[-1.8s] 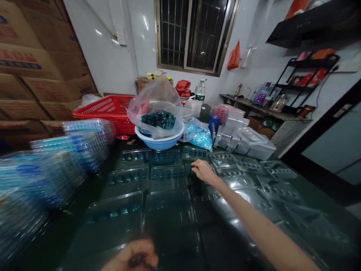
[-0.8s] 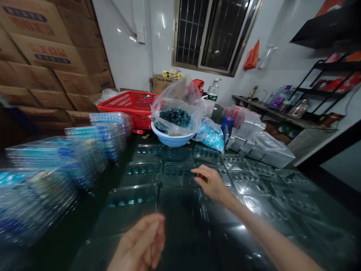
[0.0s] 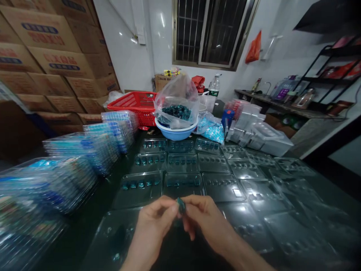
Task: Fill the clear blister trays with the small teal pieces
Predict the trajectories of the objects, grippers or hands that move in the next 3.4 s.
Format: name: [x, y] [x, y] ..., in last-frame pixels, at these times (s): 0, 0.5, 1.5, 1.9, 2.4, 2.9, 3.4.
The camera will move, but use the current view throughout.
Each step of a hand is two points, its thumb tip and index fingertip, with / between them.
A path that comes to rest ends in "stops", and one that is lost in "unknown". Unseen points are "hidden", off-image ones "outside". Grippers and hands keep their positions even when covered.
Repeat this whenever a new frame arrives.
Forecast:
small teal piece: [181, 205] [188, 215] [200, 210] [213, 168] hidden hidden hidden
small teal piece: hidden hidden hidden hidden hidden [175, 192] [196, 208]
left hand: [179, 204]/[180, 213] [188, 211]/[187, 220] [197, 203]/[194, 213] [188, 199]/[186, 190] unknown
right hand: [184, 205]/[175, 211] [193, 210]/[189, 210] [206, 217]/[202, 209] [210, 170]/[209, 168] [202, 156]/[204, 156] [196, 176]/[192, 172] [199, 211]/[198, 210]

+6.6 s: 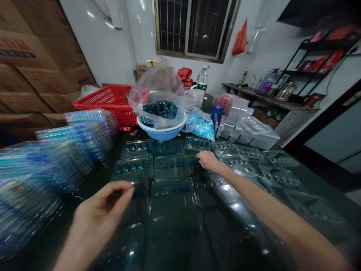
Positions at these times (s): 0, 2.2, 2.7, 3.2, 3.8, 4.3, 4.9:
small teal piece: hidden hidden hidden hidden hidden [90, 270] [131, 244]
left hand: [132, 193]/[130, 187] [199, 169]/[202, 161] unknown
right hand: [198, 161]/[198, 158] [226, 178]/[229, 184] unknown

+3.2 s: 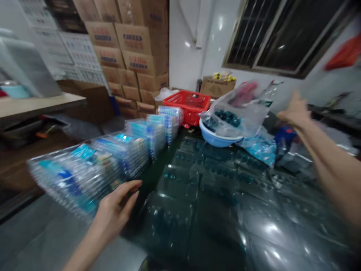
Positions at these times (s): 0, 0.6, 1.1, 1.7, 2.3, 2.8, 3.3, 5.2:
small teal piece: hidden hidden [176, 208] [198, 210] [204, 214] [180, 179] [244, 225] hidden
left hand: [139, 196]/[141, 185] [158, 219]/[165, 213] [175, 206]/[176, 208] [197, 210]/[199, 206] [201, 210]/[205, 214] [186, 183]/[185, 184] [242, 224]/[241, 234] [205, 193]/[200, 185]
right hand: [276, 103]/[273, 98] [171, 233]/[168, 214] [180, 214]/[179, 211] [204, 216]/[199, 219] [214, 220]/[208, 219] [249, 252]/[243, 250] [258, 247]/[253, 226] [256, 172]/[256, 171]

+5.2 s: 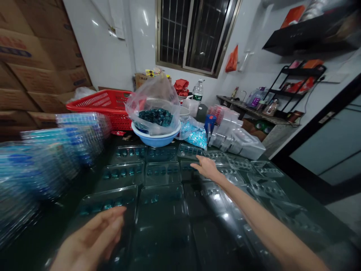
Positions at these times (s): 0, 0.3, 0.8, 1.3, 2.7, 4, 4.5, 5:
small teal piece: hidden [176, 201] [178, 216] [173, 212] [174, 232] [174, 231] [209, 165] hidden
left hand: [125, 222]/[126, 210] [168, 213]/[172, 199] [176, 225]/[179, 224] [173, 219]/[172, 213] [173, 231]/[175, 236] [172, 217]/[170, 222] [162, 208]/[161, 203] [115, 215]/[115, 209]
right hand: [191, 164]/[193, 161] [186, 177]/[171, 193] [178, 222]/[173, 204] [179, 218]/[173, 205] [176, 236]/[177, 231] [177, 242]/[175, 236] [205, 166]/[204, 164] [200, 166]/[202, 167]

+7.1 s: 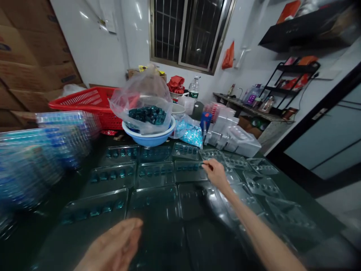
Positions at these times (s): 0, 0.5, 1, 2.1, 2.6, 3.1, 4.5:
right hand: [203, 166]/[201, 165] [200, 166]/[200, 164] [200, 166]/[198, 161] outside outside/[143, 263] [168, 253]/[166, 239] outside

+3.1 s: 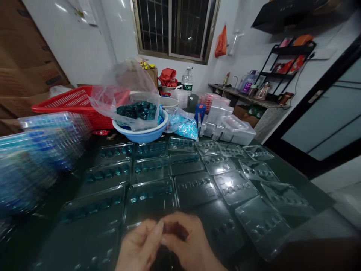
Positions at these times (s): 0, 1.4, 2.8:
right hand: [162, 240]/[160, 228] outside [147, 234]/[145, 237]

